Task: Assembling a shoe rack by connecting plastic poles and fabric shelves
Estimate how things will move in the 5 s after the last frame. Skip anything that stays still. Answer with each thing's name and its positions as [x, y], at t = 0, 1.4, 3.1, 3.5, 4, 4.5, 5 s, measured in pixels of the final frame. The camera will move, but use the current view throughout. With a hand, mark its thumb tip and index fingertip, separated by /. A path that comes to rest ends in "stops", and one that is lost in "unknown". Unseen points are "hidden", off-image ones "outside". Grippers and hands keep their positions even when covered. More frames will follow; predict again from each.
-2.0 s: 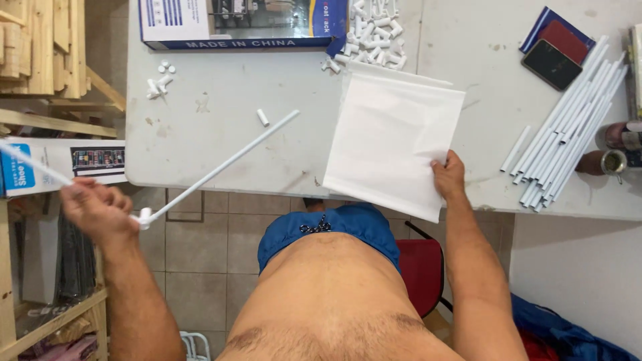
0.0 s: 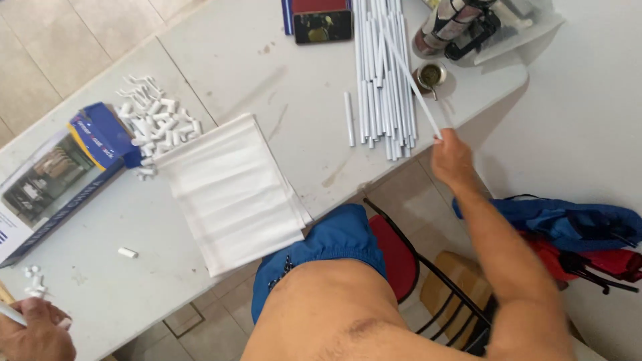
long white pole: [10, 313] [179, 233] [125, 347] [140, 330] [160, 306] [183, 279] [127, 334]
long white pole: hidden [262, 207] [312, 232] [384, 73] [387, 50] hidden hidden
white plastic corner connector: [63, 324] hidden [162, 348] [161, 348] [158, 348] [47, 338] outside
white plastic corner connector: hidden [183, 198] hidden [53, 336] [119, 317] [283, 218] [236, 284]
left hand: [33, 296]/[55, 307] [190, 235]/[166, 195] [66, 305]/[29, 298] [45, 359]/[51, 339] [137, 322]/[100, 295] [277, 237]/[270, 217] [244, 286]/[223, 299]
right hand: [437, 145]/[438, 141] [310, 206]/[322, 227] [305, 209]/[322, 213] [391, 118]/[392, 121] [383, 92]/[395, 83] [271, 248]/[243, 209] [227, 299]/[250, 261]

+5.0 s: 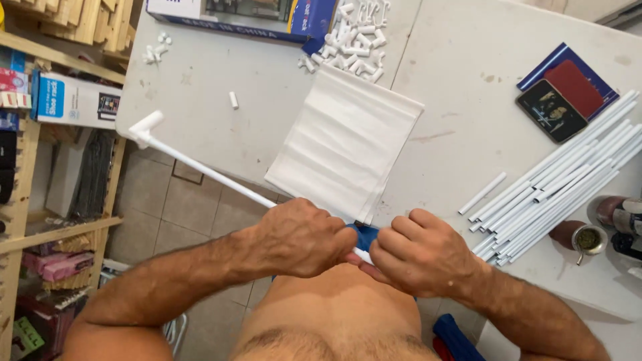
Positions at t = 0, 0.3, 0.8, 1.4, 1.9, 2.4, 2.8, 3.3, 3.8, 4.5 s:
long white pole: [256, 198] [42, 228] [77, 156] [207, 118] [202, 100] [139, 144] [77, 171] [175, 195] [234, 161] [514, 224]
white plastic corner connector: [144, 128] [124, 109] [97, 83] [291, 125] [284, 144] [211, 191] [399, 184] hidden hidden hidden
white plastic corner connector: [365, 257] [426, 194] [348, 79] hidden hidden hidden hidden hidden hidden hidden
left hand: [359, 259]/[326, 244] [135, 165]/[156, 173] [81, 193]/[75, 189] [138, 105]/[141, 111] [170, 116]/[153, 88] [169, 163]/[167, 160] [105, 153]/[110, 147] [188, 190]/[194, 191] [248, 177]/[255, 179] [266, 196]/[274, 190]
right hand: [347, 258]/[394, 255] [411, 187]/[437, 194] [343, 81]/[356, 80] [323, 137]/[322, 142] [270, 134]/[264, 145] [194, 179]/[213, 183] [382, 182]/[395, 183] [318, 86]/[336, 85] [265, 198]/[272, 195] [457, 256]/[459, 255]

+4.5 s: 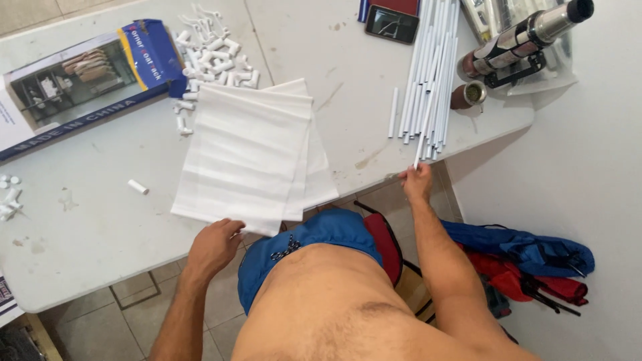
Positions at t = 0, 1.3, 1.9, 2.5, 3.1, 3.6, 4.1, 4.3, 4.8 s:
stack of white fabric shelves: [249, 155] [249, 155] [253, 150] [270, 152] [265, 162] [316, 178] [211, 211] [176, 234] [130, 253]
long white pole: [426, 115] [442, 87] hidden hidden hidden hidden hidden hidden hidden
left hand: [242, 237]/[244, 228] [296, 234]/[289, 230] [194, 204]/[168, 197] [232, 216]/[221, 206] [249, 203]/[235, 190] [277, 222]/[298, 215] [154, 285]/[129, 271] [119, 309]/[103, 298] [92, 287]/[87, 278]
right hand: [410, 166]/[411, 165] [445, 126]/[452, 118] [320, 172]/[331, 158] [299, 187]/[307, 178] [300, 205]/[309, 209] [328, 165]/[327, 150] [290, 192]/[273, 168] [259, 210]/[260, 203] [204, 219]/[210, 203]

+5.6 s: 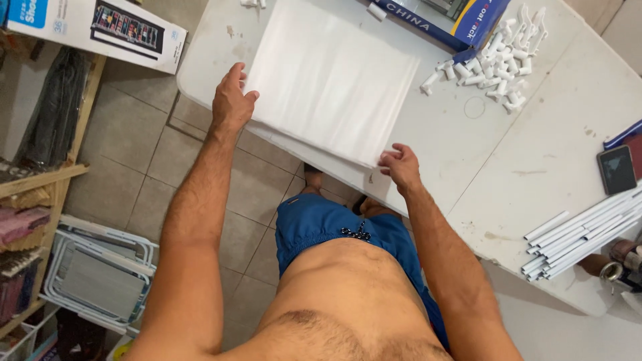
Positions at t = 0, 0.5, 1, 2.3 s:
stack of white fabric shelves: [331, 75] [343, 59] [352, 57] [407, 91]
left hand: [255, 96]/[243, 67] [344, 147]/[350, 128] [357, 158]/[369, 141] [445, 247]/[438, 236]
right hand: [382, 157]/[395, 146] [410, 220]/[414, 218] [421, 238]/[427, 235] [466, 255]/[465, 251]

